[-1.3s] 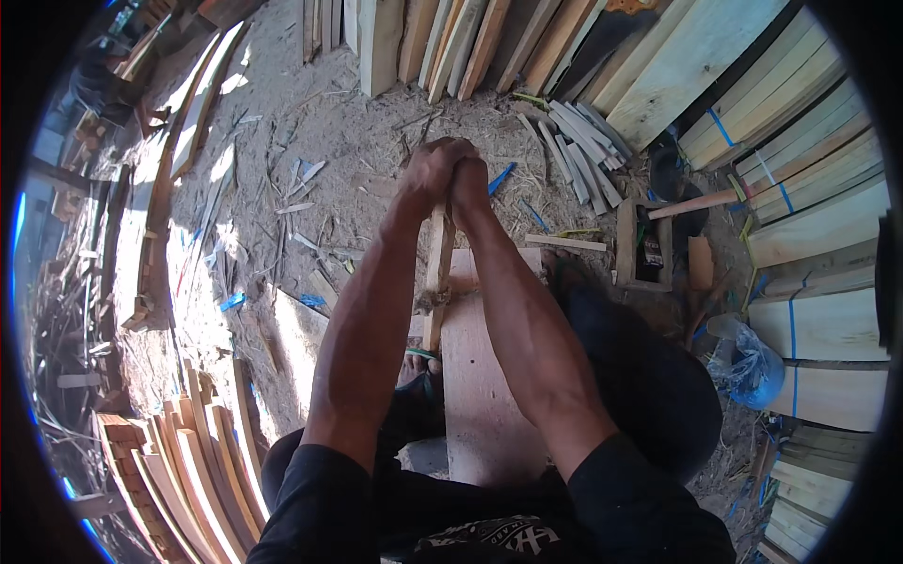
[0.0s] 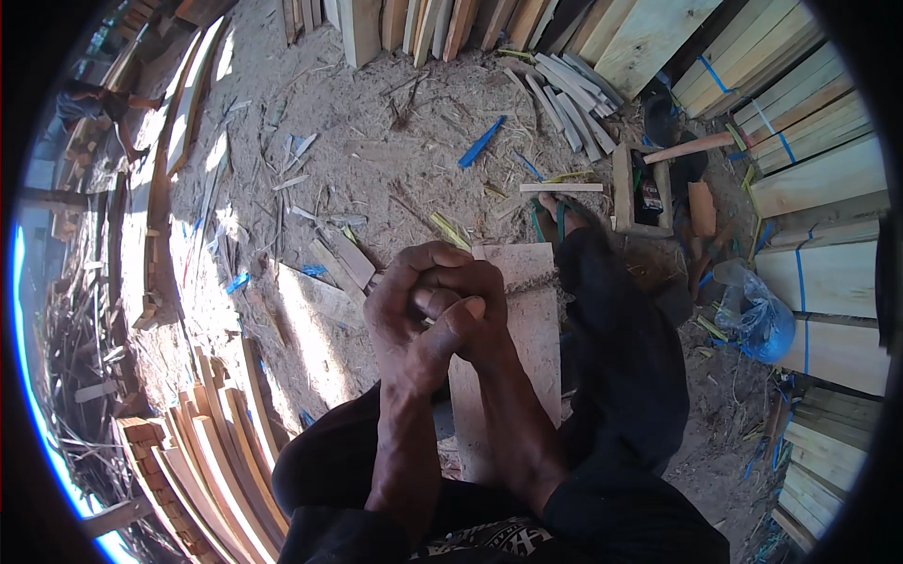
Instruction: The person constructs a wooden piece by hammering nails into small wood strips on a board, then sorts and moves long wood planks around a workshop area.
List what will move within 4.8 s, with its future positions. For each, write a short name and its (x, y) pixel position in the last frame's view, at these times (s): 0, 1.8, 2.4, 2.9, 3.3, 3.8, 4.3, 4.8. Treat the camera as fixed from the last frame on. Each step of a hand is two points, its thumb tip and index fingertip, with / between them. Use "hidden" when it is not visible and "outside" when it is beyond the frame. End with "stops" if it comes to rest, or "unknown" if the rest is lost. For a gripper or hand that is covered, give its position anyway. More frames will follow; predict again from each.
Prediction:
thick wooden lever stick: hidden (493, 278) (488, 272) (520, 298) (525, 264) (531, 226) (501, 253) (498, 251)
left hand: (471, 310)/(452, 256) (312, 324)/(327, 325) (502, 191)/(522, 198) (457, 264)/(487, 271) (407, 254)/(440, 257) (493, 188)/(516, 225) (513, 174)/(536, 226) (532, 197)/(530, 210)
right hand: (421, 301)/(419, 310) (594, 178)/(585, 197) (537, 187)/(529, 202) (527, 263)/(522, 274) (469, 244)/(465, 260) (550, 181)/(537, 192) (554, 168)/(540, 172) (555, 155)/(546, 165)

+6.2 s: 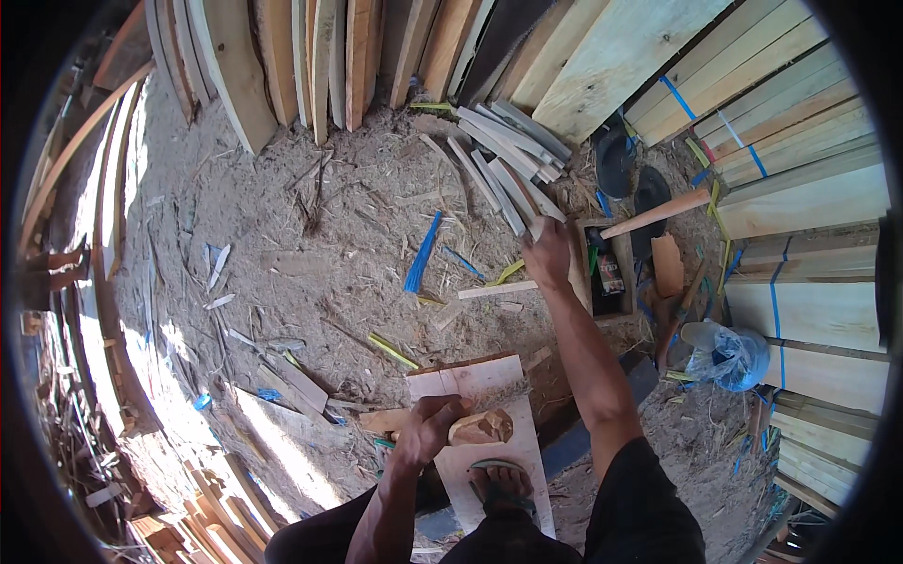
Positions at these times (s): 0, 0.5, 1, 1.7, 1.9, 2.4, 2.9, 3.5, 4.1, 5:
flat pale wood strip: hidden hidden hidden hidden hidden hidden hidden hidden (521, 205) (539, 256)
whitish wood strip: hidden hidden (502, 133) (507, 158) (494, 157) (501, 149) (470, 155) stops
left hand: (461, 403)/(470, 416) (461, 402)/(470, 416) (454, 400)/(466, 419) (449, 400)/(461, 413) (449, 395)/(460, 423) (449, 399)/(460, 424) (446, 400)/(455, 424) (447, 399)/(458, 418) (447, 393)/(454, 418) (445, 357)/(453, 366)
right hand: (523, 238)/(540, 223) (518, 227)/(527, 226) (532, 166)/(546, 139) (518, 198)/(535, 177) (516, 207)/(524, 183) (528, 182)/(553, 166) (499, 215)/(506, 194) (529, 195)/(531, 190) (523, 242)/(531, 224) (558, 300)/(572, 298)

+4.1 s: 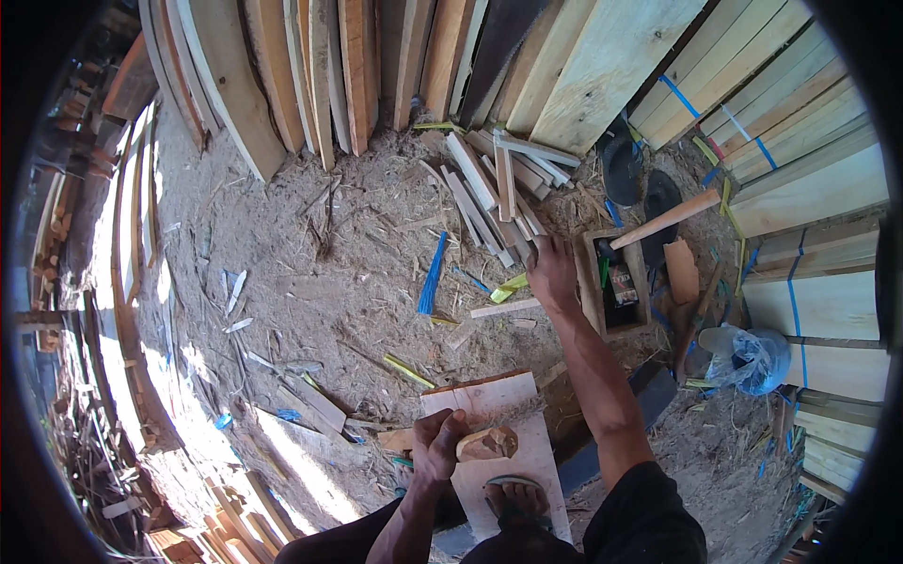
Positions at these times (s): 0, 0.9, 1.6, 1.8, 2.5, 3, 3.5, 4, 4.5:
flat pale wood strip: (531, 220) (554, 274) (439, 352) (454, 347) (484, 378) (484, 376) (483, 372) (486, 374) hidden
left hand: (459, 412)/(467, 436) (456, 377)/(466, 385) (446, 339)/(444, 338) (464, 342)/(460, 341) (500, 388)/(497, 377) (498, 392)/(496, 378) (499, 375)/(493, 365) (507, 376)/(500, 372) (504, 384)/(498, 377)
right hand: (534, 257)/(541, 239) (570, 315)/(584, 311) (622, 320)/(620, 319) (621, 318)/(619, 315) (627, 312)/(627, 300) (623, 314)/(623, 303) stops

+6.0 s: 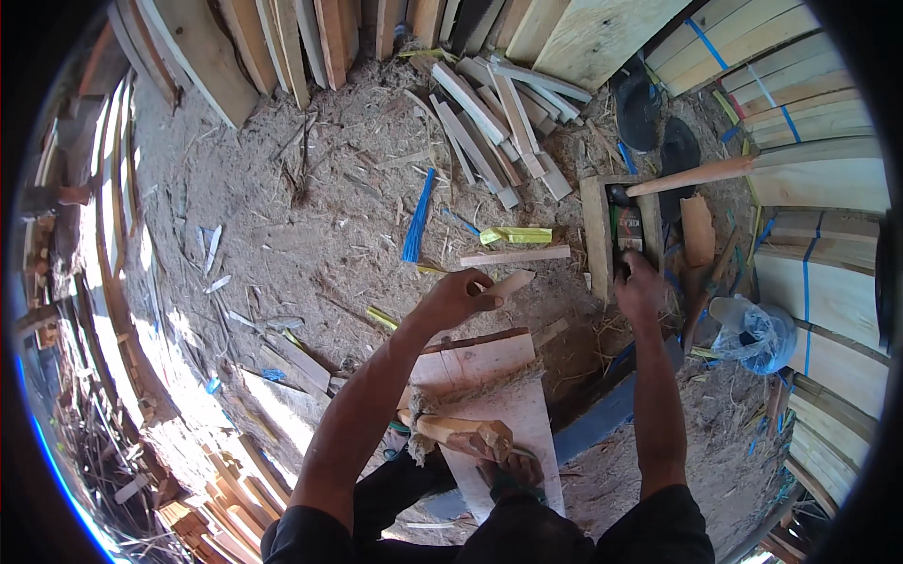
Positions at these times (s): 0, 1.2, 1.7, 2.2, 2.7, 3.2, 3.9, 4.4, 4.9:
flat pale wood strip: (491, 293) (484, 204) stops
narrow wood strip: hidden (418, 190) (408, 258) (478, 331) (467, 334) stops
left hand: (500, 300)/(489, 283) (397, 213)/(420, 199) (395, 272)/(421, 255) (472, 340)/(478, 321) (462, 349)/(469, 330) (460, 352)/(469, 332) (466, 351)/(478, 319) stops

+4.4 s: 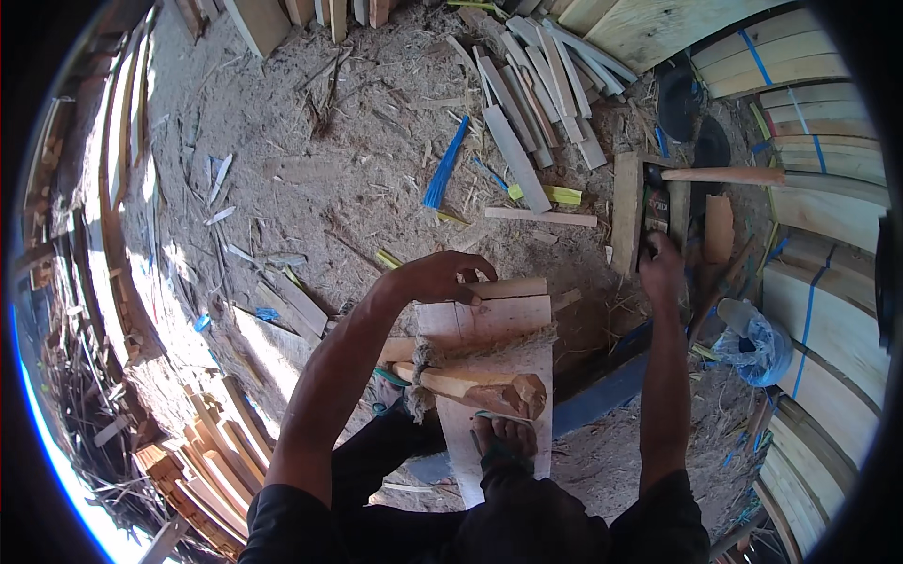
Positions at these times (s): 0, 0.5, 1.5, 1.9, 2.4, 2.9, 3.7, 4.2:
hammer with wooden handle: (718, 175) (718, 175) (718, 175) (718, 175) (718, 175) (718, 175) (725, 191) (590, 219)
small metal nail: hidden hidden (663, 238) (656, 238) (551, 244) (525, 268) (536, 281) (533, 281)
left hand: (481, 307)/(491, 279) (482, 306)/(493, 279) (494, 301)/(490, 279) (493, 301)/(492, 281) (498, 300)/(502, 282) (518, 278)/(515, 274) (530, 281)/(520, 283) (532, 281)/(525, 280)
right hand: (648, 247)/(649, 239) (648, 248)/(650, 239) (666, 236)/(666, 234) (655, 237)/(660, 235) (555, 250)/(558, 235) (528, 266)/(531, 254) (729, 214)/(731, 199) (581, 243)/(571, 194)

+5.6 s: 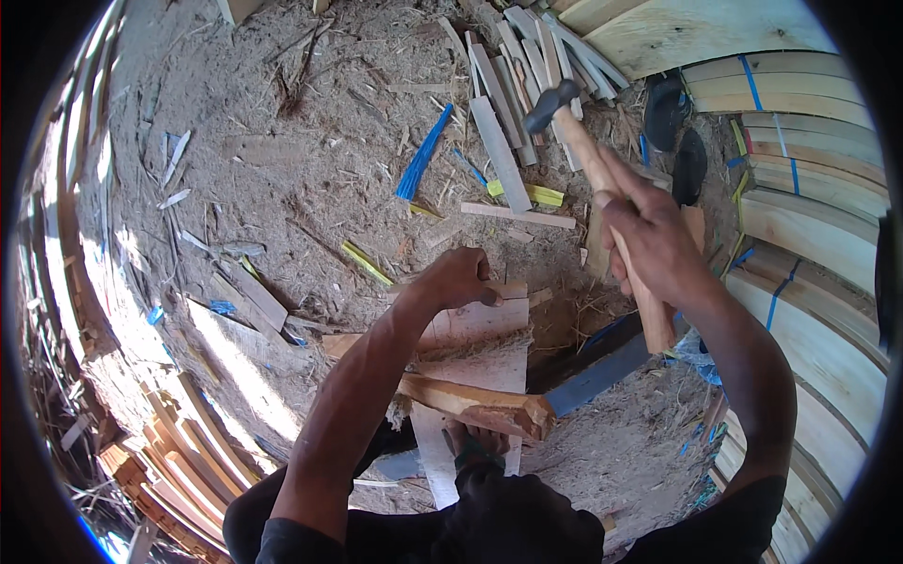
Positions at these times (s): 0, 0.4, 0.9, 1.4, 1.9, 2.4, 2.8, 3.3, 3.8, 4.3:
hammer with wooden handle: (607, 197) (587, 259) (592, 231) (593, 233) (580, 292) (582, 351) (586, 349) (588, 344) (593, 360) (596, 339)
small metal nail: hidden hidden hidden hidden hidden hidden hidden hidden (557, 208) (491, 269)
left hand: (495, 305)/(475, 282) (496, 303)/(473, 282) (494, 303)/(472, 280) (467, 308)/(451, 278) (400, 310)/(391, 286) (424, 300)/(424, 269) (601, 238)/(598, 235) (567, 215)/(566, 211) (554, 214)/(541, 218) (482, 262)/(485, 252)
right hand: (607, 214)/(604, 173) (594, 230)/(590, 190) (588, 239)/(578, 190) (588, 244)/(592, 190) (575, 305)/(574, 259) (561, 371)/(571, 366) (561, 354)/(565, 360) (565, 355)/(570, 351) (571, 361)/(578, 358) (570, 357)/(579, 341)

